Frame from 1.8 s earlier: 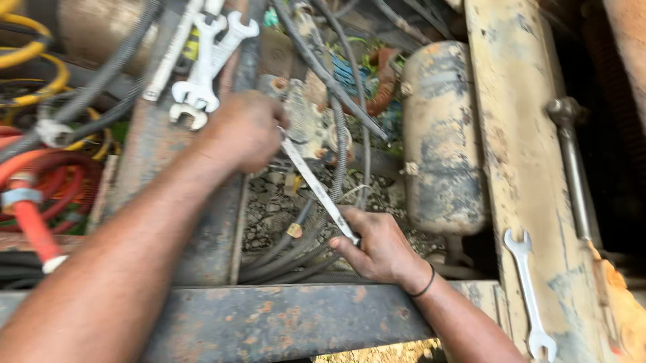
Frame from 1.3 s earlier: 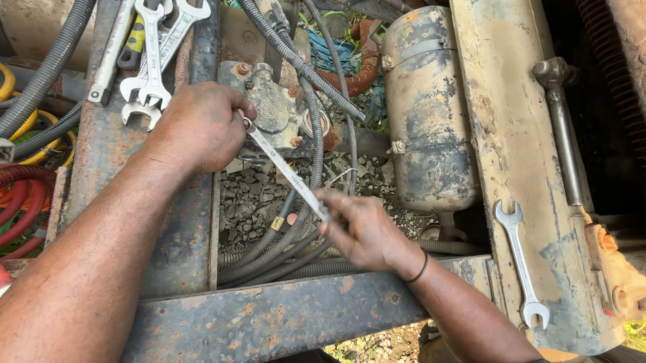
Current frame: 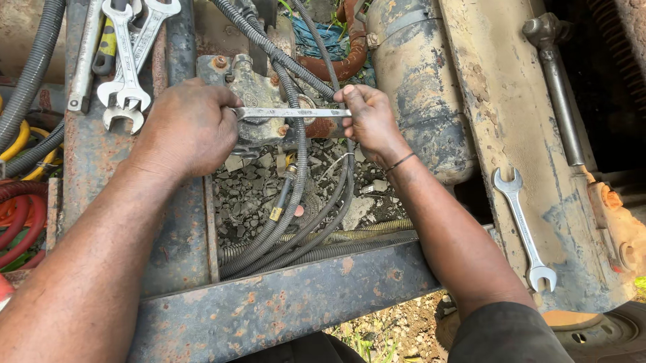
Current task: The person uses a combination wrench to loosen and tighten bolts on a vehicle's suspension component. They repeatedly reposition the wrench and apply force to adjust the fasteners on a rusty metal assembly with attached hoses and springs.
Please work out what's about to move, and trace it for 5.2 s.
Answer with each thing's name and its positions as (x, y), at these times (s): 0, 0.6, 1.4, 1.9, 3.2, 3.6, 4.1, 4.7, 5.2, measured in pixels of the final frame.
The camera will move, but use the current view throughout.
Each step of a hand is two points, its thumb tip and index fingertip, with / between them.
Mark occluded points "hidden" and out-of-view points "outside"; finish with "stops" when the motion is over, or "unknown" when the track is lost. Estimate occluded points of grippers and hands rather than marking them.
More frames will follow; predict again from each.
long silver ring wrench: (295, 113) (258, 174) (274, 157) (282, 143) (286, 144) (288, 110) (279, 159) stops
right hand: (345, 89)/(335, 102) (298, 207)/(293, 205) (305, 210)/(297, 203) (309, 181)/(319, 169) (318, 163)/(333, 167) (311, 116)/(335, 113) (303, 194)/(319, 195) (301, 203)/(296, 199) (300, 193)/(305, 172)

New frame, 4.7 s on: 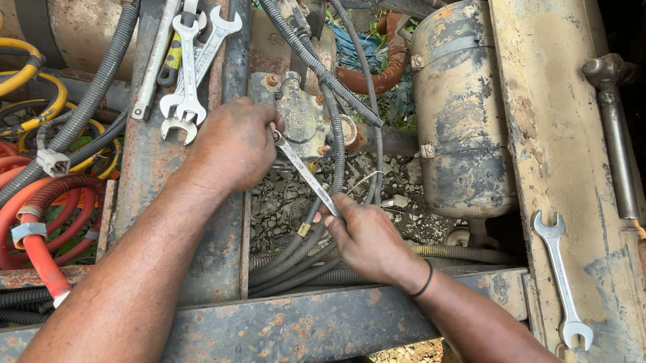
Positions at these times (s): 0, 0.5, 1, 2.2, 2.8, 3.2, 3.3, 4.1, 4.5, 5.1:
long silver ring wrench: (308, 177) (312, 179) (329, 140) (331, 145) (306, 182) (331, 125) (329, 124) (327, 154) (334, 138) (343, 135)
left hand: (265, 127)/(274, 130) (267, 129)/(276, 129) (268, 123)/(275, 129) (271, 115)/(276, 120) (273, 117)/(280, 120) (279, 119)/(284, 120) (278, 118)/(282, 120) (277, 114)/(283, 118) (282, 114)/(289, 116) (282, 112)/(289, 115)
right hand: (328, 224)/(323, 219) (328, 213)/(334, 193) (360, 152)/(379, 155) (368, 166)/(377, 167) (325, 225)/(317, 215) (348, 135)/(374, 126) (350, 123)/(370, 113) (354, 181)/(363, 183) (353, 148)/(377, 148) (364, 153)/(378, 152)

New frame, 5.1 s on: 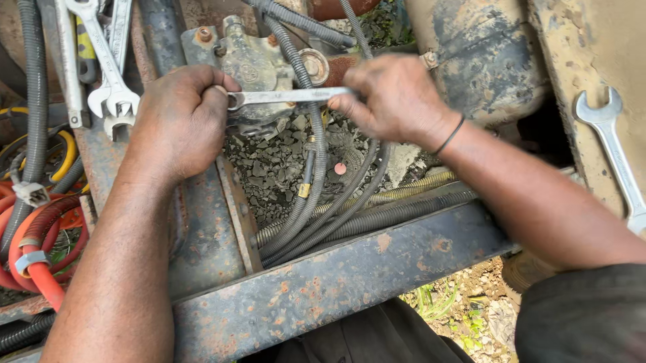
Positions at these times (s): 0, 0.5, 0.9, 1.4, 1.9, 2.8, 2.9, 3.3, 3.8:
long silver ring wrench: (298, 96) (280, 167) (286, 141) (306, 99) (295, 130) (289, 128) (293, 95) (291, 98) (285, 159)
right hand: (329, 109)/(349, 101) (317, 232)/(323, 215) (342, 192)/(328, 177) (362, 111)/(349, 98) (343, 170)/(343, 163) (314, 147)/(337, 130) (309, 113)/(342, 93) (330, 102)/(361, 99) (321, 201)/(319, 191)

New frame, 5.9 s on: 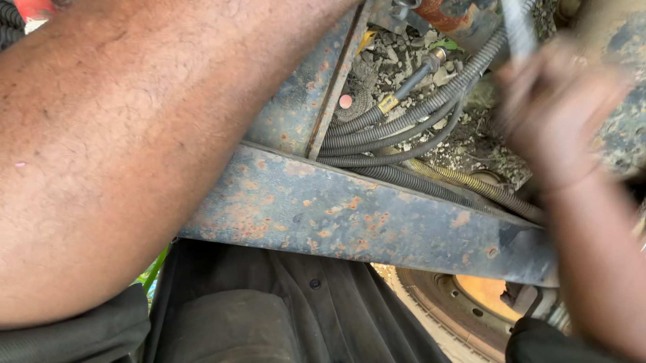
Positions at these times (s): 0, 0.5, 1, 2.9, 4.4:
long silver ring wrench: (519, 25) outside outside hidden outside
right hand: (524, 51)/(526, 86) outside/(595, 17) outside/(592, 3) outside outside/(586, 20)

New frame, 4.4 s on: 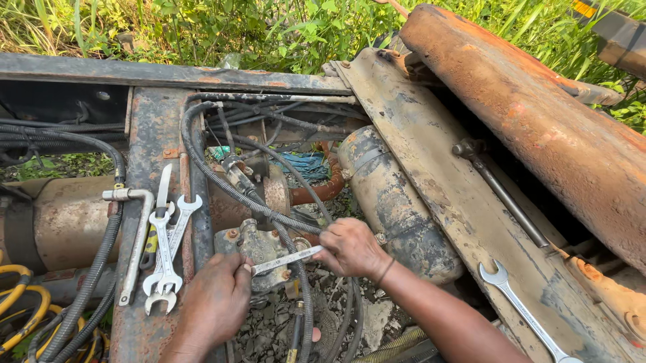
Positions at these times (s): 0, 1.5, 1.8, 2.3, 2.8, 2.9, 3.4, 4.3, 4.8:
long silver ring wrench: (288, 259) (295, 260) (287, 322) (290, 295) (291, 263) (296, 264) (291, 323) (302, 268) (295, 333)
left hand: (243, 267)/(242, 266) (243, 269)/(246, 267) (242, 268)/(250, 266) (246, 263)/(250, 260) (249, 267)/(248, 266) (250, 266)/(250, 267) (248, 271)/(250, 268) (254, 273)/(255, 273) (251, 281)/(254, 279)
right hand: (312, 258)/(331, 250) (326, 261)/(333, 256) outside (310, 322)/(308, 315) (311, 269)/(318, 255) (320, 275)/(328, 267) (297, 343)/(306, 361) (336, 265)/(340, 275) (315, 355)/outside

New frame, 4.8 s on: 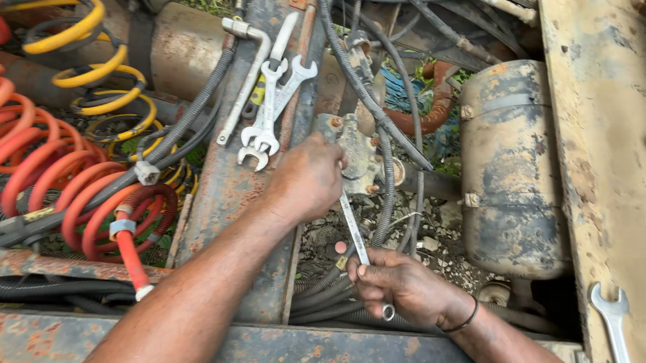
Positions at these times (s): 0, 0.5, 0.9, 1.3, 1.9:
long silver ring wrench: (356, 237) (383, 189) (344, 247) (382, 188) (352, 243)
right hand: (366, 265)/(356, 275) (410, 209)/(409, 220) (355, 275)/(345, 289) (413, 202)/(409, 209) (356, 275)/(350, 285)

